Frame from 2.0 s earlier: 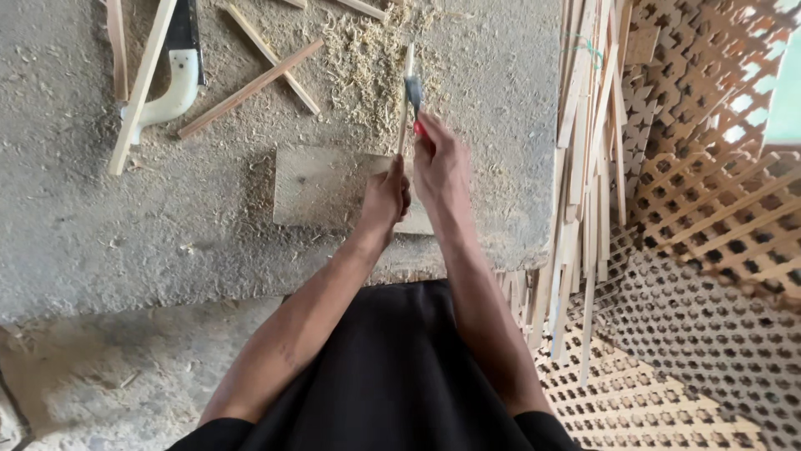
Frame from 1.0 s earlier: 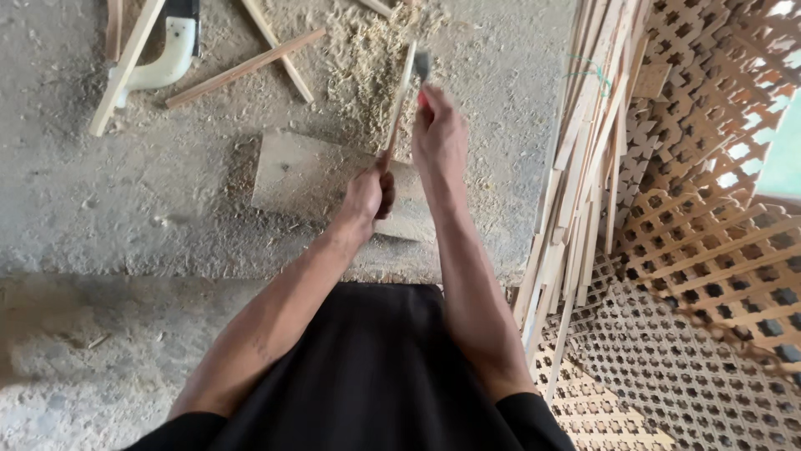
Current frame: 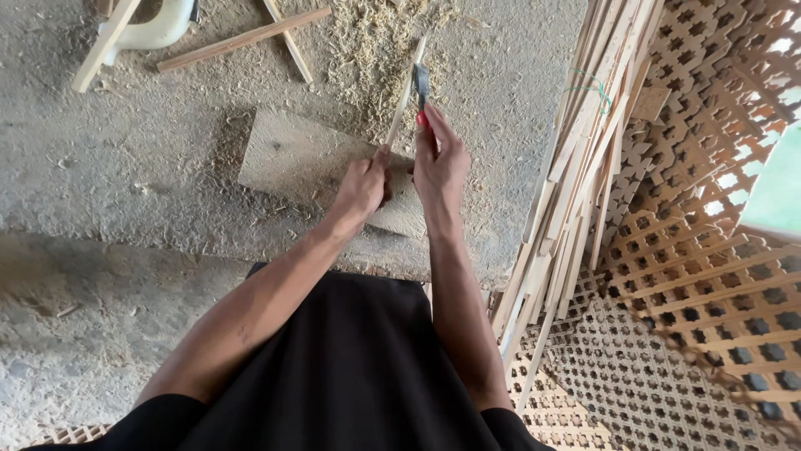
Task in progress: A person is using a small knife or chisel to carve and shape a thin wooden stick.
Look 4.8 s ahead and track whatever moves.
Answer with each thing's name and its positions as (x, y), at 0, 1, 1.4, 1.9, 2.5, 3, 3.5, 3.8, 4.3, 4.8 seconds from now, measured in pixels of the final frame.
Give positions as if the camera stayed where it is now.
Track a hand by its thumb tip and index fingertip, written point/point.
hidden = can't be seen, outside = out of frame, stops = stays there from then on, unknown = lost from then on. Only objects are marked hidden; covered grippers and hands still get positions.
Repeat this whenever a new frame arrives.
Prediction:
thin pale wooden stick: (400, 105) (401, 103) (401, 109) (394, 117) (410, 109) (414, 115) (413, 108) stops
red-handled chisel: (422, 106) (430, 71) (454, 158) (473, 216) (462, 217) (418, 159) (410, 160) stops
left hand: (378, 149)/(386, 188) (387, 145)/(387, 184) (390, 160)/(390, 192) (365, 174)/(363, 151) (379, 175)/(393, 151) (383, 183)/(398, 166) (382, 175)/(388, 149) (381, 171)/(388, 153) (388, 172)/(390, 149) (381, 168)/(387, 152)
right hand: (422, 130)/(428, 108) (433, 85)/(434, 68) (447, 178)/(462, 157) (456, 245)/(480, 216) (457, 252)/(471, 212) (413, 184)/(423, 155) (403, 184)/(414, 153) (402, 186)/(414, 156) (404, 177)/(414, 155) (402, 173)/(410, 148)

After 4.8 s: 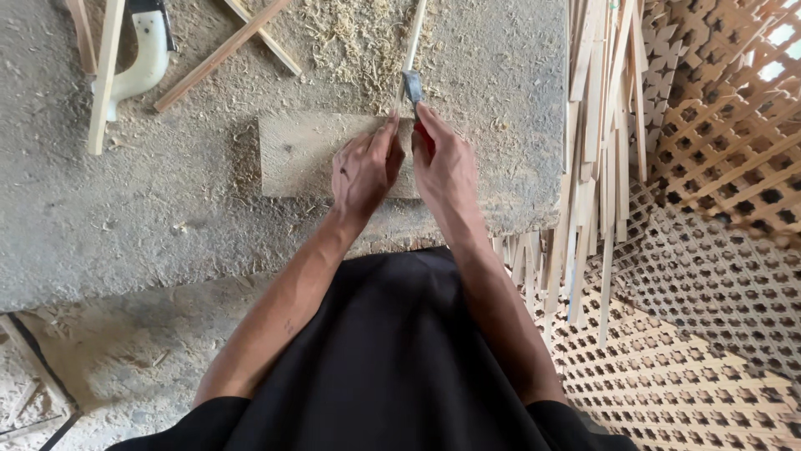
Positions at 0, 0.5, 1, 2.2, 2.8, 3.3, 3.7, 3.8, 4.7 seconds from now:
left hand: (393, 138)/(394, 121) (395, 135)/(395, 116) (394, 134)/(396, 117) (400, 140)/(401, 116) (397, 147)/(397, 121) (396, 147)/(400, 122) (403, 136)/(404, 148) (393, 148)/(406, 120) (396, 150)/(410, 123)

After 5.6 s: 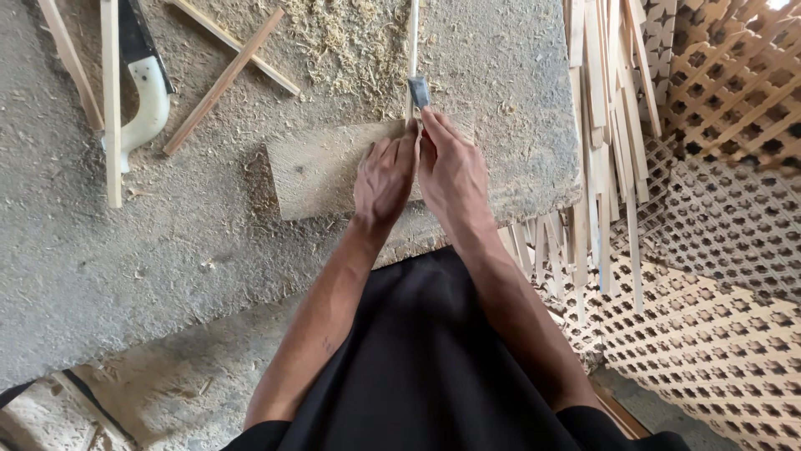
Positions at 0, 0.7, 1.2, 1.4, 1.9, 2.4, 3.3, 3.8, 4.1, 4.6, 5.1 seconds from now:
red-handled chisel: (424, 118) (423, 100) (425, 86) (429, 68) (426, 109) (428, 100) (426, 82) (422, 83) (421, 81) (420, 71) (418, 70)
left hand: (405, 155)/(413, 124) (408, 149)/(413, 118) (405, 147)/(414, 119) (414, 141)/(414, 118) (423, 145)/(408, 112) (414, 139)/(412, 115) (417, 142)/(417, 117) stops
right hand: (425, 137)/(418, 109) (427, 121)/(420, 95) (428, 106)/(420, 80) (438, 74)/(429, 57) (431, 130)/(425, 101) (433, 116)/(426, 89) (430, 103)/(420, 80) (428, 103)/(419, 80) (426, 100)/(417, 75) (425, 91)/(414, 63) (419, 85)/(411, 59)

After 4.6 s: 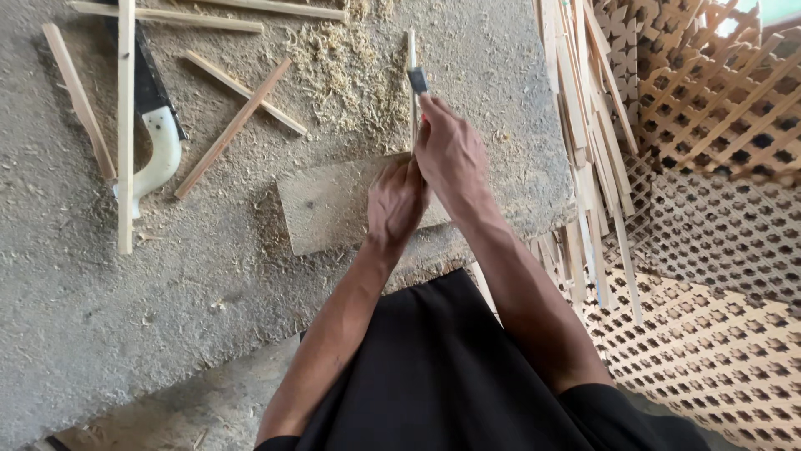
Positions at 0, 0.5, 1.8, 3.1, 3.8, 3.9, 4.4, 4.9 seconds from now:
red-handled chisel: (424, 108) (423, 106) (427, 104) (425, 107) (424, 96) (425, 76) (424, 89) (426, 79)
left hand: (426, 167)/(425, 163) (428, 170)/(426, 167) (421, 163)/(414, 141) stops
right hand: (431, 125)/(418, 100) (425, 120)/(414, 97) (426, 123)/(423, 95) (427, 125)/(420, 99) (426, 110)/(416, 90) (428, 90)/(421, 70) (431, 102)/(421, 85) (428, 94)/(421, 71)

